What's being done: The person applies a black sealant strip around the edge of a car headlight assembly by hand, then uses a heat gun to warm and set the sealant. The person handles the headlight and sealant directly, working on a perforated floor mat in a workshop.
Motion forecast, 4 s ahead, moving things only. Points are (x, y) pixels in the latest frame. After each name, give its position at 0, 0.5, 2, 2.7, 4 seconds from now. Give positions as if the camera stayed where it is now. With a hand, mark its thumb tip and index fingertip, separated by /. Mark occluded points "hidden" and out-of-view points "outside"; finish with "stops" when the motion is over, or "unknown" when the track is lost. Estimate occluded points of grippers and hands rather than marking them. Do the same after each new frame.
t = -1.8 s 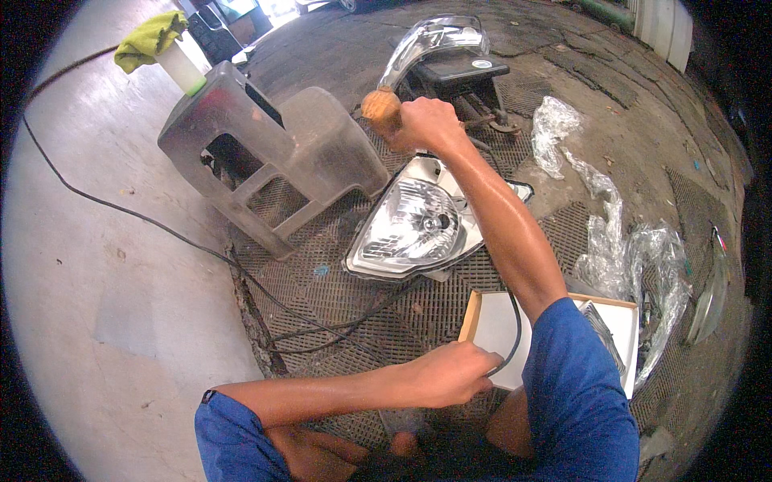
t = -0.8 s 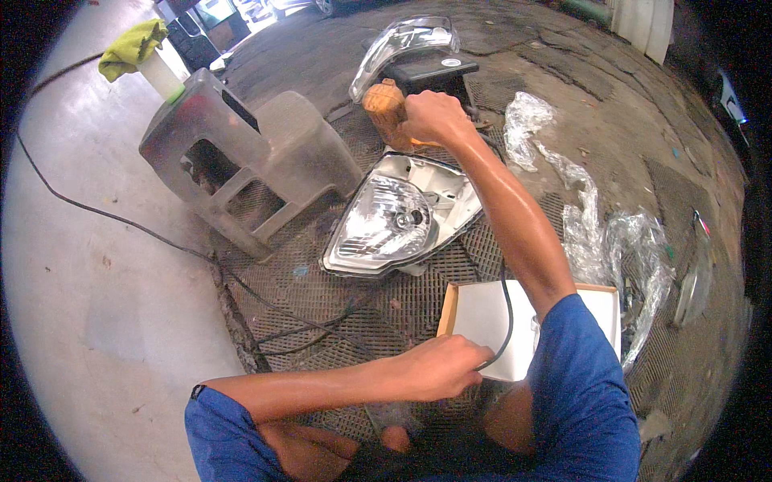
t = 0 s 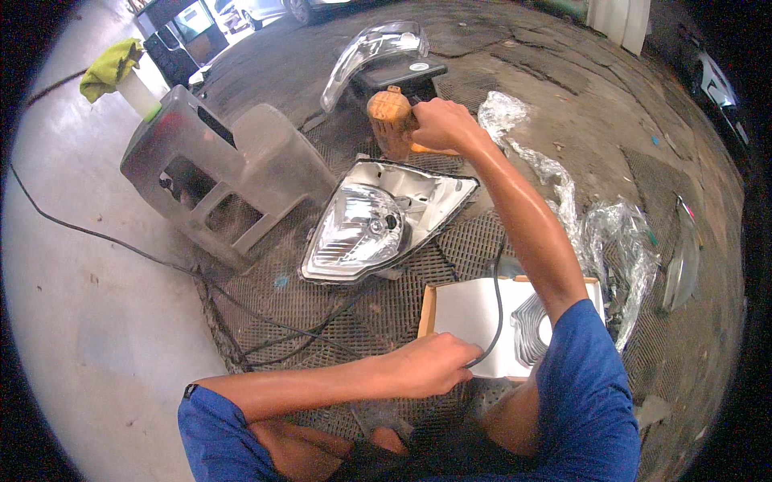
orange heat gun: (393, 118) (410, 125) (385, 125) (347, 128) (414, 125)
black power cord: (487, 352) (494, 348) (489, 347) (471, 343) (496, 345)
left hand: (468, 374)/(466, 361) (473, 371)/(475, 357) (471, 369)/(476, 352) (457, 367)/(455, 353) (479, 368)/(483, 350)
right hand: (411, 139)/(423, 125) (431, 145)/(441, 132) (409, 145)/(418, 128) (367, 148)/(379, 133) (433, 149)/(445, 135)

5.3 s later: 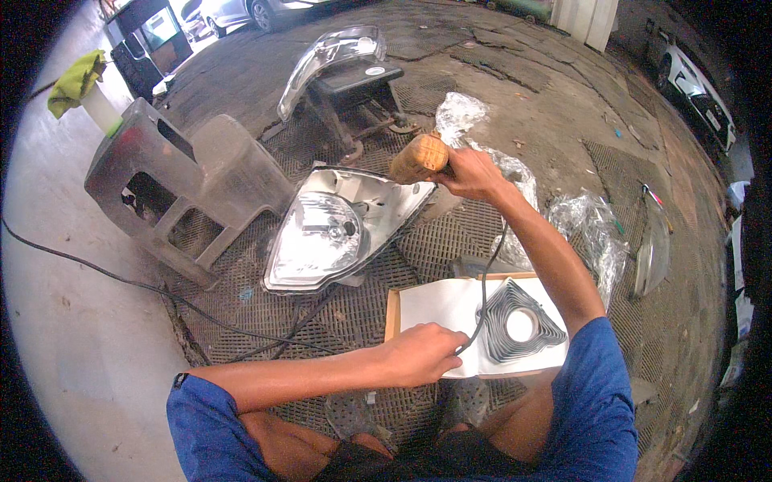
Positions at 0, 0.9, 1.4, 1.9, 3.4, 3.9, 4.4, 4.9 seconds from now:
orange heat gun: (422, 159) (381, 151) (407, 155) (429, 159) (432, 155) (445, 158) (450, 161) (450, 163)
black power cord: (472, 340) (464, 339) (469, 339) (471, 337) (464, 329) (461, 325) (457, 315) (458, 308)
left hand: (456, 361)/(458, 348) (451, 361)/(452, 346) (456, 361)/(458, 347) (461, 358)/(461, 345) (452, 345)/(462, 325) (452, 340)/(459, 322) (450, 331)/(457, 306) (450, 323)/(460, 296)
right hand: (429, 179)/(439, 156) (391, 170)/(402, 148) (414, 175)/(429, 155) (434, 180)/(448, 160) (441, 174)/(451, 157) (454, 177)/(463, 159) (463, 179)/(469, 164) (462, 178)/(465, 158)

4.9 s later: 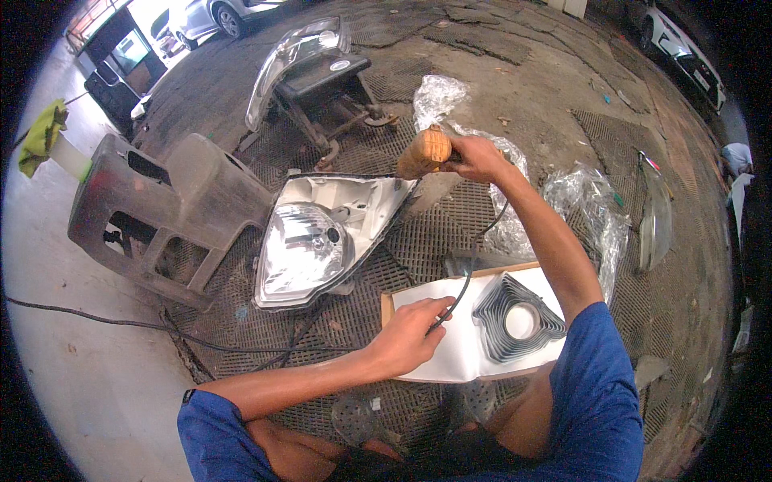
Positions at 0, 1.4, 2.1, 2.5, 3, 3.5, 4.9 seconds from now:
orange heat gun: (428, 153) (433, 145) (434, 146) (434, 141) (427, 144) (420, 166) (405, 180)
left hand: (442, 329)/(451, 298) (444, 326)/(448, 297) (434, 338)/(437, 308) (432, 339)/(439, 309) (431, 344)/(439, 312) (444, 334)/(454, 298) (449, 336)/(458, 297)
right hand: (443, 167)/(445, 146) (443, 161)/(452, 147) (438, 158)/(453, 153) (438, 153)/(454, 149) (439, 159)/(451, 147) (443, 174)/(435, 156) (433, 185)/(418, 167)

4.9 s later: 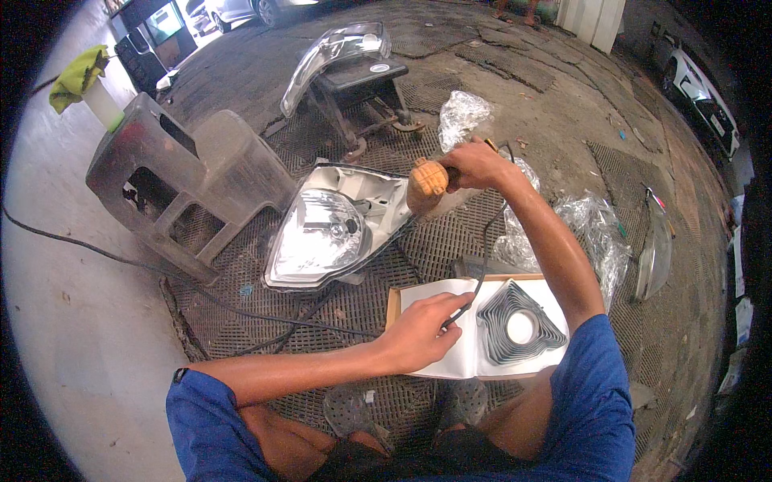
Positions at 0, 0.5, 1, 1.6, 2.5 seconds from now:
orange heat gun: (429, 183) (419, 187) (424, 189) (405, 195) (415, 194)
right hand: (455, 191)/(443, 173) (443, 196)/(431, 175) (449, 196)/(438, 177) (434, 201)/(424, 182) (442, 197)/(431, 180)

